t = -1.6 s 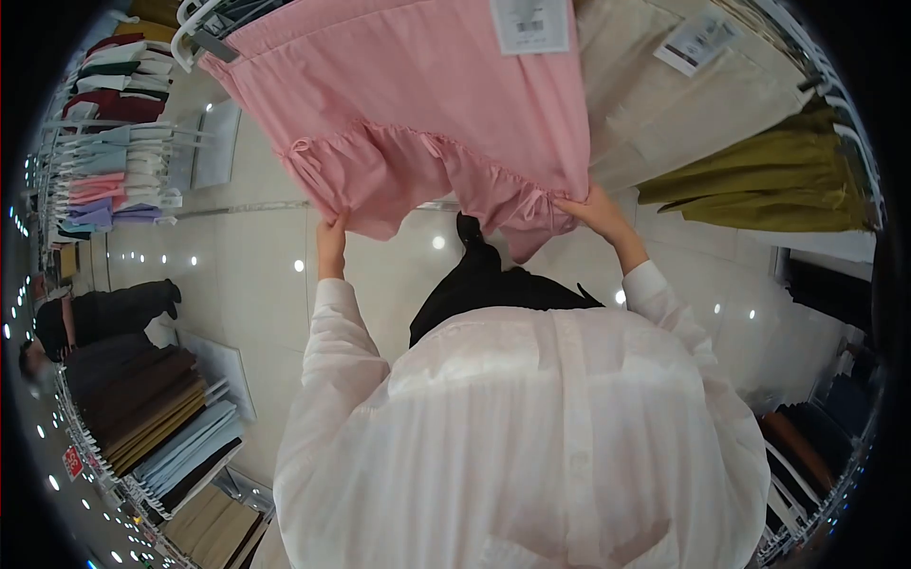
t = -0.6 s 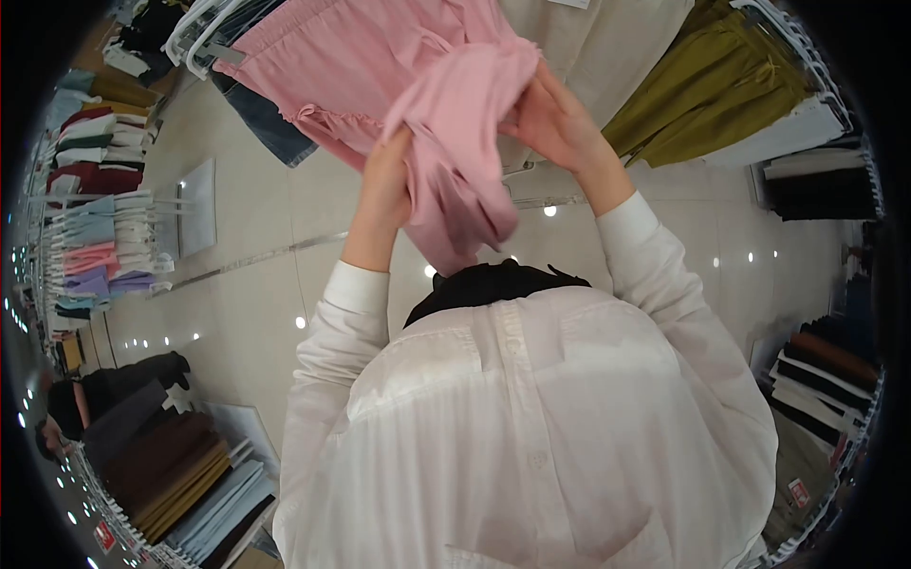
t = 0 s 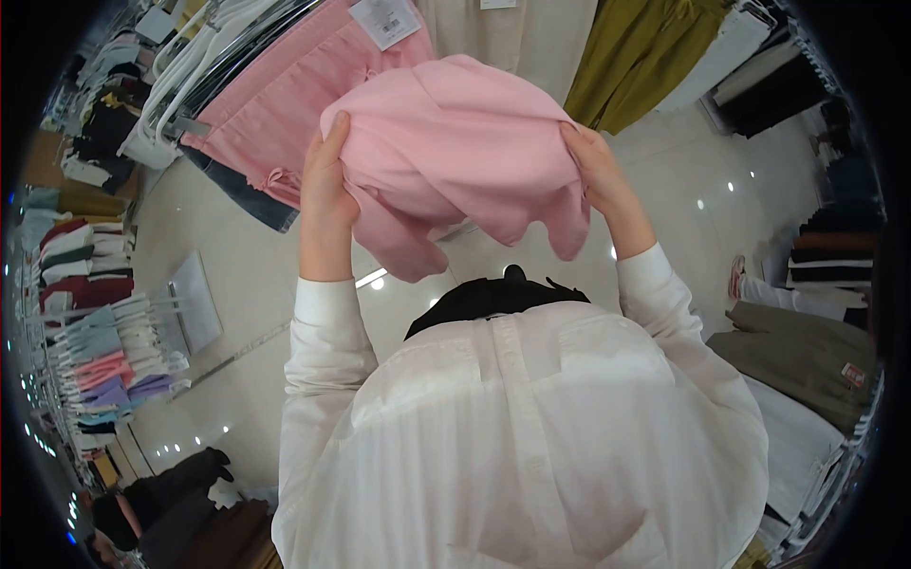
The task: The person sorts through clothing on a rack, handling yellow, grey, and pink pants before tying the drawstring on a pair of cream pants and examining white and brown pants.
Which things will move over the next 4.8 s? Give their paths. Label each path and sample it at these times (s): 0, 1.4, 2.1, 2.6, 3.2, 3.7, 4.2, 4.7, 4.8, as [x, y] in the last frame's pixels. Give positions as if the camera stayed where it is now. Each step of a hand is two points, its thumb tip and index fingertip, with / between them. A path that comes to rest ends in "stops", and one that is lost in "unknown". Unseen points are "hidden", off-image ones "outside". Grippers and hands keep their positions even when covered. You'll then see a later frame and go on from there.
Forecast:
pink ruffled pants on hanger: [399, 142] [386, 129] [347, 127] [318, 116] stops
cream pants with tag on hanger: [512, 43] [512, 43] [512, 43] [504, 29] [498, 20] [528, 22] [523, 19] [515, 23] [521, 17]
left hand: [342, 114]/[358, 104] [389, 136]/[386, 124] [378, 142]/[366, 141] [390, 103]/[394, 99] [449, 22]/outside outside outside outside outside
right hand: [559, 127]/[534, 126] [565, 149]/[551, 150] [615, 48]/[611, 48] outside outside outside outside outside outside

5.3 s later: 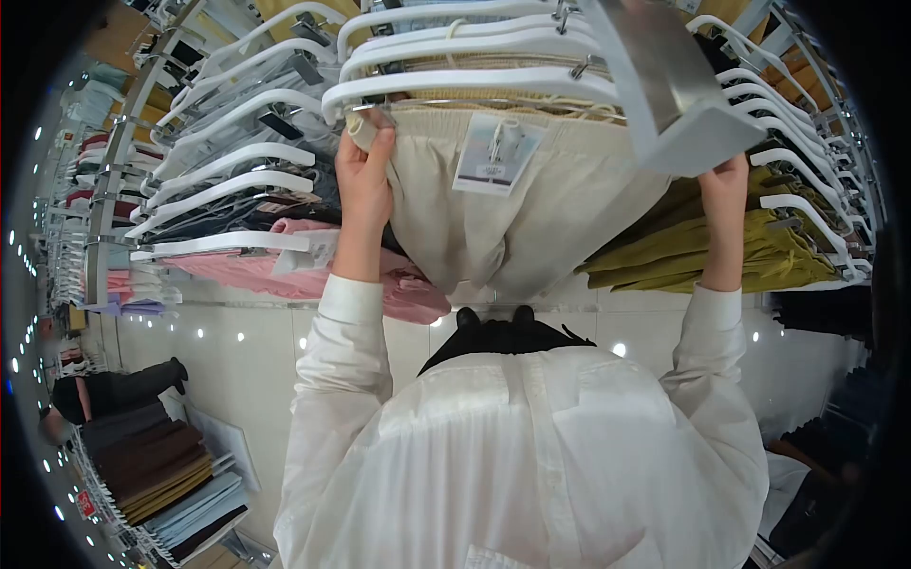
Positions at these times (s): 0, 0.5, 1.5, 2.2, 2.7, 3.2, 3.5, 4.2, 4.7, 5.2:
cream pants with tag on hanger: [512, 199] [552, 203] [594, 279] [597, 287] [607, 247] [610, 245] [601, 250] [602, 267] [565, 222] [568, 213]
pale yellow drawstring pants on hanger: [498, 102] [498, 102] [498, 102] [618, 159] [610, 151] [541, 92] [571, 127] [588, 145] [550, 156] [573, 172]
pale yellow drawstring pants on hanger: [484, 95] [484, 95] [484, 95] [484, 95] [484, 95] [484, 95] [484, 95] [484, 95] [484, 95] [457, 90]
left hand: [388, 132]/[378, 118] [445, 185]/[439, 171] [572, 217]/[505, 134] [595, 221]/[531, 160] [584, 176]/[553, 125] [577, 185]/[528, 149] [566, 188]/[531, 143] [562, 191]/[544, 144] [513, 184]/[466, 135] [509, 192]/[466, 152]
right hand: [687, 146]/[699, 109] [707, 156]/[712, 120] [712, 315]/[705, 258] [681, 125]/[689, 86] [606, 95]/[587, 52] [719, 108]/[702, 65] [754, 183]/[746, 161] [734, 182]/[730, 150] [635, 166]/[620, 110] [610, 70]/[595, 30]

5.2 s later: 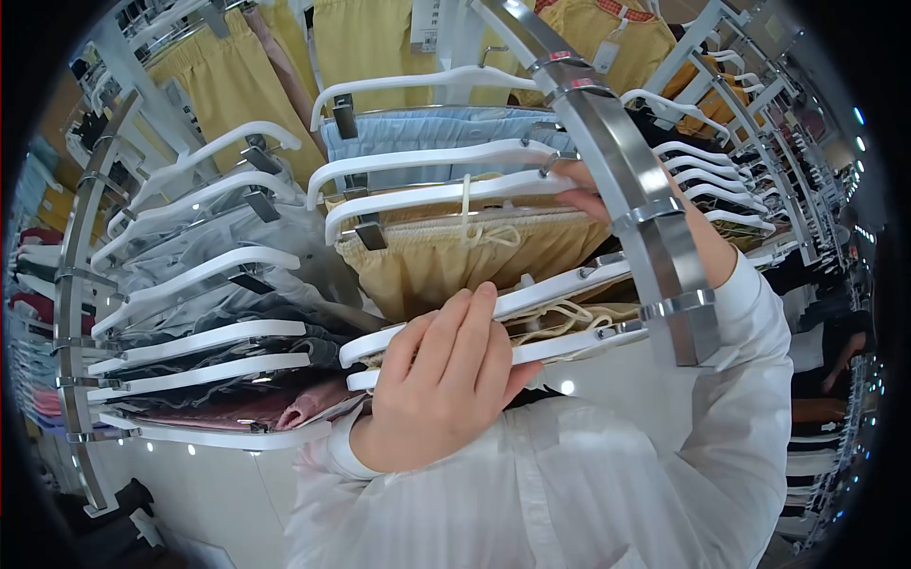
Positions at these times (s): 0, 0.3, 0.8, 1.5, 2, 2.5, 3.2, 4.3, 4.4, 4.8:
cream pants with tag on hanger: [569, 358] [568, 348] [558, 364] [560, 353] [559, 313] [525, 265] stops
pale yellow drawstring pants on hanger: [562, 316] [561, 312] [574, 316] [517, 221] [476, 162] [445, 174] stops
pale yellow drawstring pants on hanger: [455, 256] [457, 244] [524, 228] [699, 356] [697, 405] [558, 373] [480, 331] [490, 331] [486, 332] [500, 319]
left hand: [526, 358]/[487, 332] [526, 343]/[480, 330] [530, 346]/[480, 326] [525, 275]/[500, 259] [509, 202]/[494, 174] [425, 332]/[433, 312] [392, 369]/[385, 365] [446, 375]/[439, 358] [455, 336]/[442, 311] [492, 301]/[486, 286]
right hand: [582, 208]/[568, 167] [602, 225]/[601, 198] [713, 217]/[707, 192] [832, 375]/[828, 372] [779, 392]/[793, 381] [672, 266]/[676, 245] [628, 238]/[640, 216] [494, 301]/[495, 280] [491, 304]/[491, 287] [505, 320]/[506, 315]

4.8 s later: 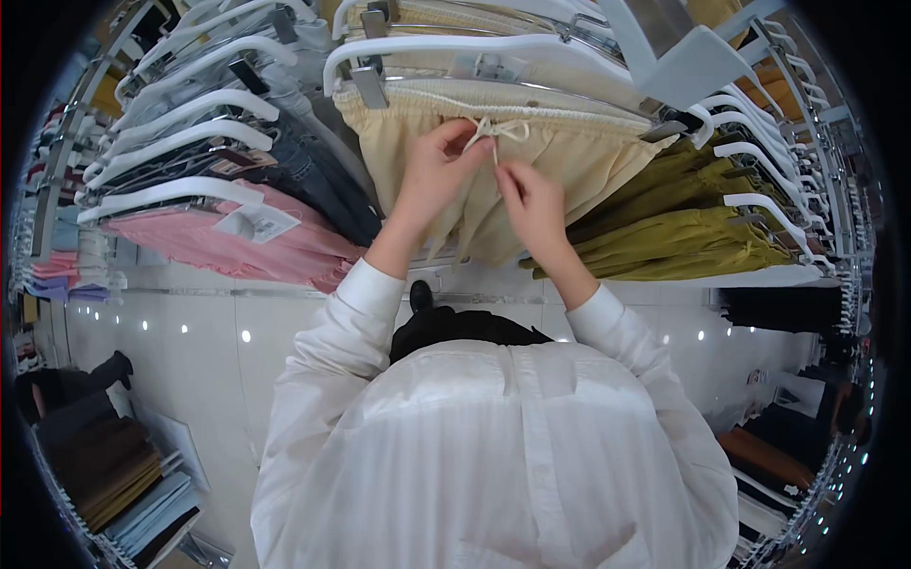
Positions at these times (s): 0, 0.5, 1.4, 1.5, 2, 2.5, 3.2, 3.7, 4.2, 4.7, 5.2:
pale yellow drawstring pants on hanger: [491, 171] [500, 169] [476, 171] [478, 165] [497, 164] [489, 167] [484, 166] [463, 162] [486, 172] [484, 174] [503, 174]
left hand: [484, 143]/[484, 132] [481, 134]/[499, 131] [465, 112]/[484, 117] [479, 117]/[494, 121] [509, 125]/[516, 121] [515, 137]/[510, 129] [498, 139]/[510, 139] [493, 150]/[503, 134] [516, 157]/[507, 146] [518, 154]/[515, 148] [521, 145]/[522, 136]
right hand: [497, 174]/[499, 170] [516, 224]/[514, 208] [493, 132]/[489, 138] [475, 165]/[470, 164] [479, 184]/[487, 170] [533, 167]/[532, 161] [512, 144]/[508, 138] [509, 153]/[518, 123] [543, 165]/[544, 154] [732, 183]/[695, 181] [563, 143]/[561, 141]

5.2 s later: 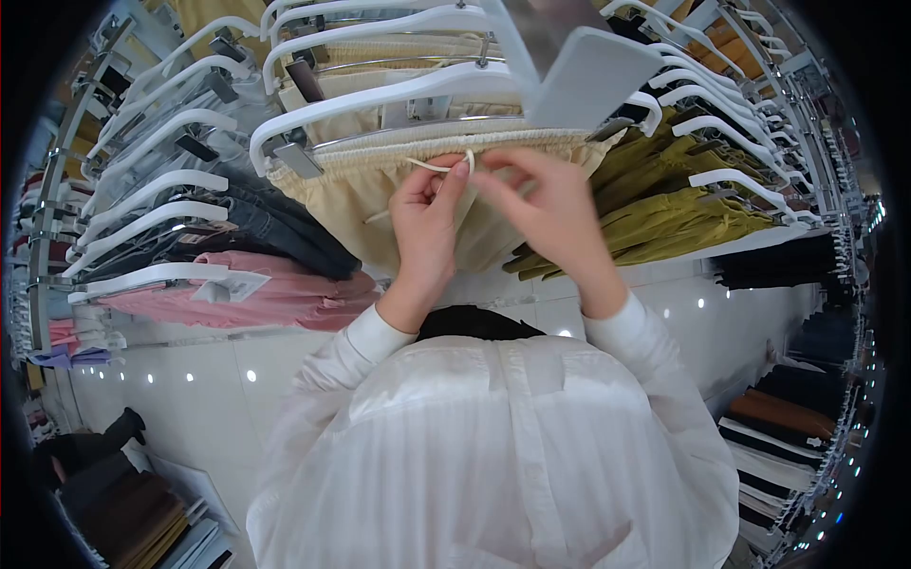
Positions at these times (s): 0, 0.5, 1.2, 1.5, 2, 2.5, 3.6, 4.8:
pale yellow drawstring pants on hanger: [448, 203] [447, 205] [466, 210] [477, 214] [442, 206] [442, 197] [443, 216] [435, 225]
left hand: [463, 169]/[464, 159] [449, 173]/[454, 168] [469, 212]/[485, 195] [461, 204]/[500, 180] [456, 197]/[481, 166] [414, 162]/[409, 164] [316, 196]/[249, 183] [332, 286]/[335, 288]
right hand: [501, 163]/[501, 159] [512, 154]/[500, 167] [570, 179]/[568, 166] [577, 124]/[596, 110] [480, 192]/[488, 177] [527, 141]/[527, 137] [611, 163]/[626, 130] [543, 198]/[539, 192]

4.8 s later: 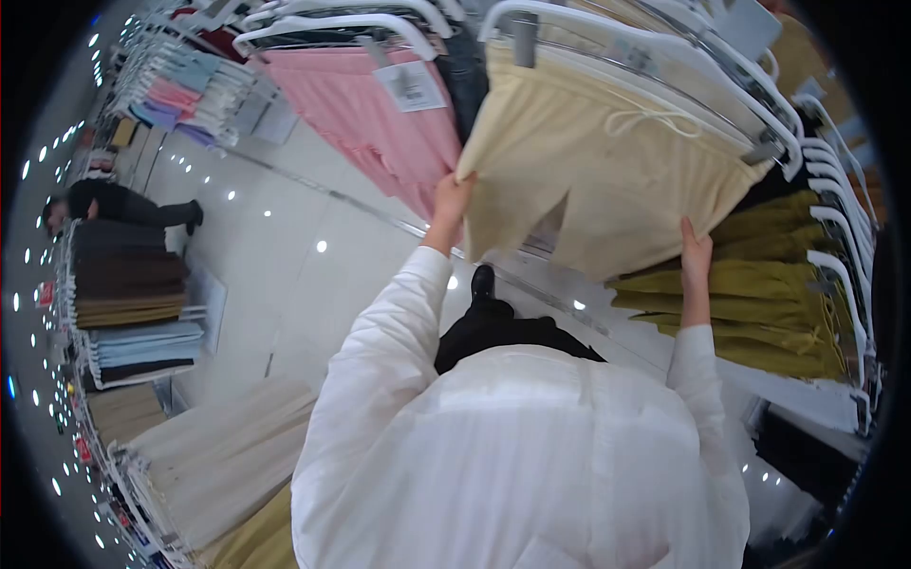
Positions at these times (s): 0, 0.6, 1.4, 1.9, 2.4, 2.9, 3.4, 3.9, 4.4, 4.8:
pink ruffled pants on hanger: [377, 128] [377, 128] [410, 133] [423, 145] [490, 213] [411, 197] stops
pale yellow drawstring pants on hanger: [591, 178] [609, 175] [505, 124] [505, 124] hidden hidden hidden hidden hidden hidden
left hand: [474, 173]/[472, 179] [427, 201]/[431, 203] [323, 237]/[326, 246] [306, 256]/[310, 264] [252, 181]/[253, 188] [287, 118]/[287, 126] [287, 123]/[287, 132] [322, 27]/[319, 36] [339, 55]/[331, 62] [380, 31]/[371, 37]
right hand: [685, 217]/[683, 214] [643, 254]/[668, 254] [423, 127]/[432, 122] [423, 94]/[435, 88] [402, 174]/[415, 173] [337, 74]/[364, 83] [360, 31]/[380, 36] outside [390, 2]/[399, 6] [335, 47]/[345, 50]

